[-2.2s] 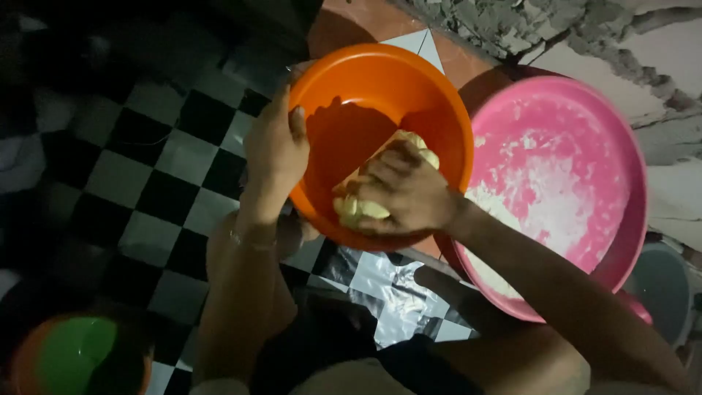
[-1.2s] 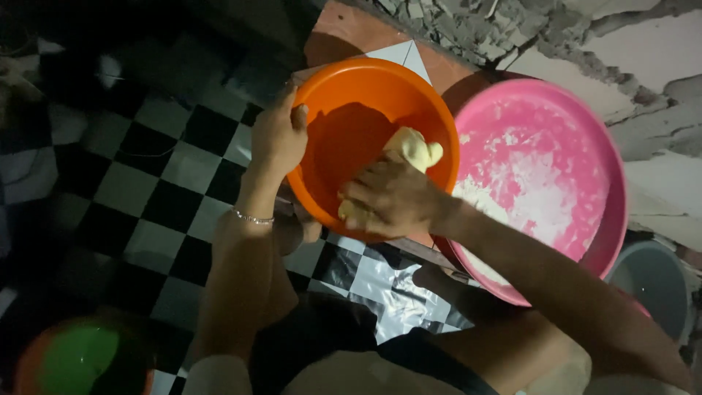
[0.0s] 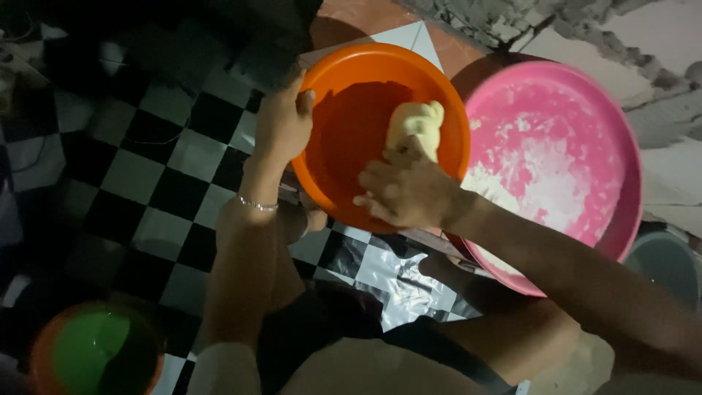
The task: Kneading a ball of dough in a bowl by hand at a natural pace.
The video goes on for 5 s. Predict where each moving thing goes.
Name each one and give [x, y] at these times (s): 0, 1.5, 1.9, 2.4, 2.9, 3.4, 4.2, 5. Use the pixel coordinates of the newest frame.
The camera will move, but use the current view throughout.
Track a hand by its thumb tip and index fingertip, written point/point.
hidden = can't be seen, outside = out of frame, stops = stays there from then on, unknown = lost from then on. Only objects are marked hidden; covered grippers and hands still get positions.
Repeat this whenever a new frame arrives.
pale yellow dough ball: [408, 148] [383, 135] [381, 124] [419, 141] [389, 133] [389, 139] [389, 170] [381, 165]
orange plastic bowl: [380, 138] [380, 134] [386, 136] [382, 142] [391, 128] [392, 136] [394, 138] [394, 148]
left hand: [309, 91]/[313, 82] [311, 91]/[308, 64] [318, 82]/[311, 58] [322, 90]/[316, 69] [329, 77]/[321, 62] [323, 89]/[318, 70] [329, 89]/[323, 70] [324, 100]/[334, 71]
right hand: [360, 201]/[370, 186] [358, 204]/[358, 183] [322, 148]/[346, 153] [398, 198]/[400, 185] [338, 179]/[346, 173] [372, 87]/[380, 85] [398, 157]/[404, 141] [340, 95]/[343, 108]

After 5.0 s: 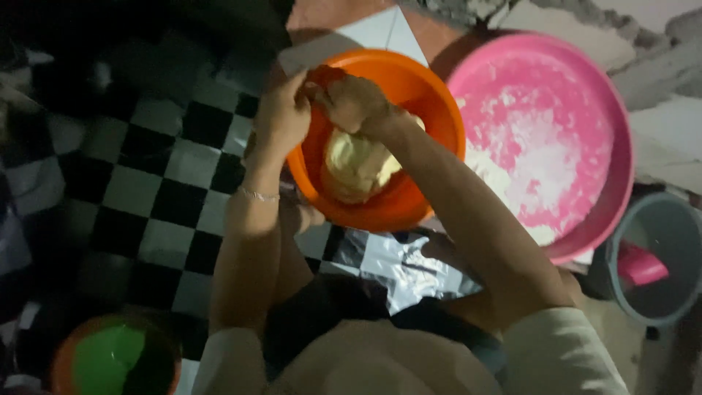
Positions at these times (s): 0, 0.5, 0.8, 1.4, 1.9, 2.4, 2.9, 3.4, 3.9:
pale yellow dough ball: [365, 157] [394, 170] [391, 142] [387, 163] [395, 153] [375, 143] [409, 148] [377, 124] [406, 137]
orange plastic bowl: [375, 139] [373, 141] [375, 135] [377, 141] [376, 137] [376, 137] [376, 135] [375, 121] [374, 128]
left hand: [303, 100]/[309, 70] [305, 91]/[307, 72] [313, 88]/[308, 70] [316, 90]/[308, 73] [313, 90]/[304, 73] [315, 85]/[307, 70] [304, 88]/[303, 67] [304, 87]/[298, 63] [305, 94]/[296, 72]
right hand: [317, 93]/[323, 105] [344, 199]/[346, 170] [338, 176]/[343, 162] [308, 149]/[352, 169] [338, 197]/[341, 176] [301, 161]/[334, 161] [355, 206]/[363, 194] [319, 160]/[339, 159] [361, 192]/[371, 187]

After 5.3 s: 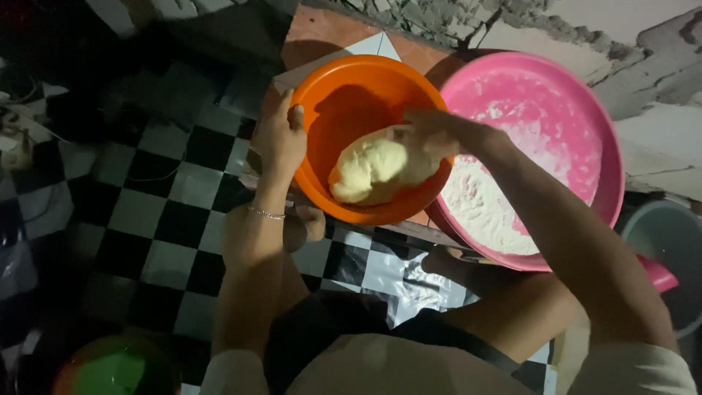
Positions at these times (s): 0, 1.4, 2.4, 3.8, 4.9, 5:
pale yellow dough ball: [382, 167] [351, 162] [369, 147] [346, 144] [343, 127] [339, 138]
orange plastic bowl: [371, 139] [369, 143] [369, 133] [348, 137] [342, 130] [342, 138]
left hand: [299, 111]/[289, 96] [292, 116]/[291, 92] [300, 102]/[295, 91] [280, 101]/[275, 86] [273, 101]/[269, 89] [272, 100]/[267, 87]
right hand: [384, 139]/[400, 139] [300, 126]/[322, 133] [310, 181]/[326, 175] [280, 167]/[294, 157] [290, 156]/[300, 154] [274, 157]/[291, 152]

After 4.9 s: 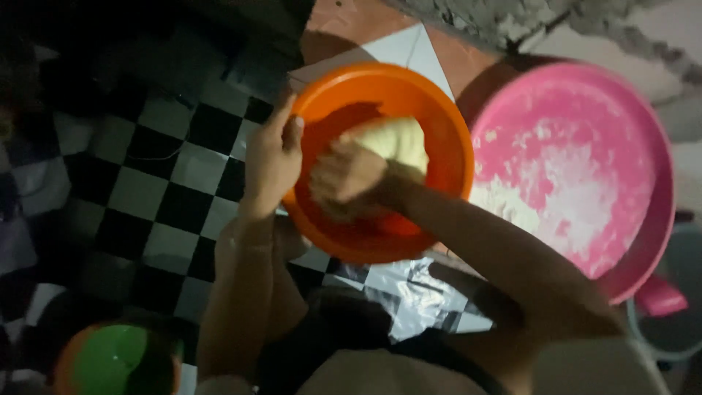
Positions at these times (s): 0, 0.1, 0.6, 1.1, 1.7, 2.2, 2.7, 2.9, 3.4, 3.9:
pale yellow dough ball: [378, 162] [371, 169] [407, 190] [398, 166] [411, 173] [413, 161] [392, 151] [384, 160] [399, 206] [379, 214]
orange plastic bowl: [376, 162] [376, 172] [380, 176] [377, 162] [387, 166] [383, 161] [379, 164] [381, 160] [390, 181] [393, 164]
left hand: [300, 125]/[295, 105] [299, 125]/[293, 103] [303, 133]/[299, 105] [297, 129]/[292, 101] [306, 131]/[299, 103] [297, 131]/[293, 99] [301, 123]/[295, 90] [300, 123]/[295, 95] [309, 141]/[303, 117] [311, 135]/[305, 108]
right hand: [315, 194]/[325, 187] [296, 187]/[314, 179] [373, 234]/[375, 236] [361, 237]/[368, 215] [339, 219]/[362, 224] [366, 213]/[379, 209] [314, 186]/[340, 183] [371, 110]/[383, 118] [374, 148]/[405, 165] [357, 196]/[356, 187]

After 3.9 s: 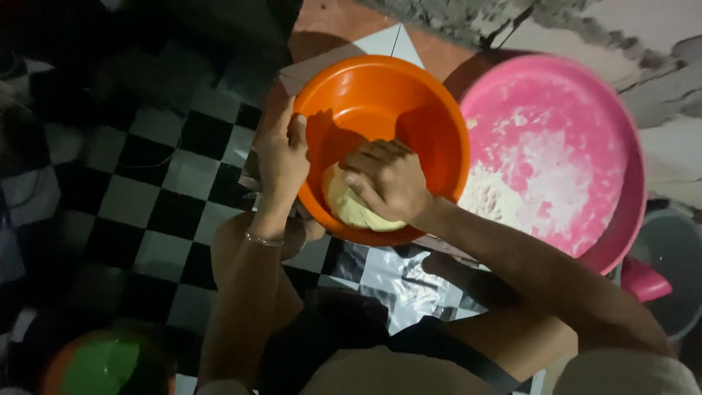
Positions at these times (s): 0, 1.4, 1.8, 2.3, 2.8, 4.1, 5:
pale yellow dough ball: [367, 192] [382, 202] [364, 172] [372, 198] [377, 209] [390, 216] [370, 196]
orange plastic bowl: [378, 149] [386, 165] [388, 162] [388, 167] [391, 169] [379, 165] [384, 164]
left hand: [300, 124]/[293, 101] [320, 118]/[312, 103] [318, 115]/[311, 100] [319, 116]/[315, 98] [328, 116]/[323, 100] [313, 111]/[312, 91] [325, 106]/[324, 88]
right hand: [346, 174]/[345, 170] [370, 174]/[374, 170] [330, 118]/[338, 126] [348, 171]/[356, 169] [345, 189]/[346, 182] [388, 217]/[381, 189] [312, 177]/[331, 176]

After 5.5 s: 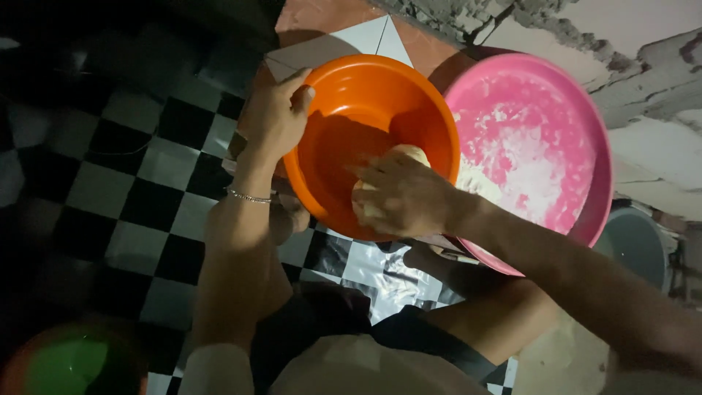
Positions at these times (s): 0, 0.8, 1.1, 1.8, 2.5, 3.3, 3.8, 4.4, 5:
pale yellow dough ball: [392, 187] [360, 152] [376, 175] [373, 141] [401, 172] [371, 135] [410, 150] [374, 130] [386, 164]
orange plastic bowl: [371, 147] [372, 147] [372, 144] [374, 132] [378, 145] [379, 126] [372, 133] [375, 124] [377, 134]
left hand: [308, 91]/[308, 70] [312, 81]/[309, 68] [304, 86]/[305, 68] [312, 77]/[307, 62] [309, 91]/[304, 74] [312, 77]/[305, 61] [303, 86]/[296, 68] [305, 76]/[296, 60] [305, 81]/[296, 68]
right hand: [358, 217]/[356, 203] [292, 139]/[327, 141] [327, 182]/[341, 181] [320, 165]/[334, 161] [343, 199]/[358, 190] [301, 158]/[330, 146] [358, 196]/[381, 182] [308, 163]/[334, 149] [364, 81]/[377, 102]

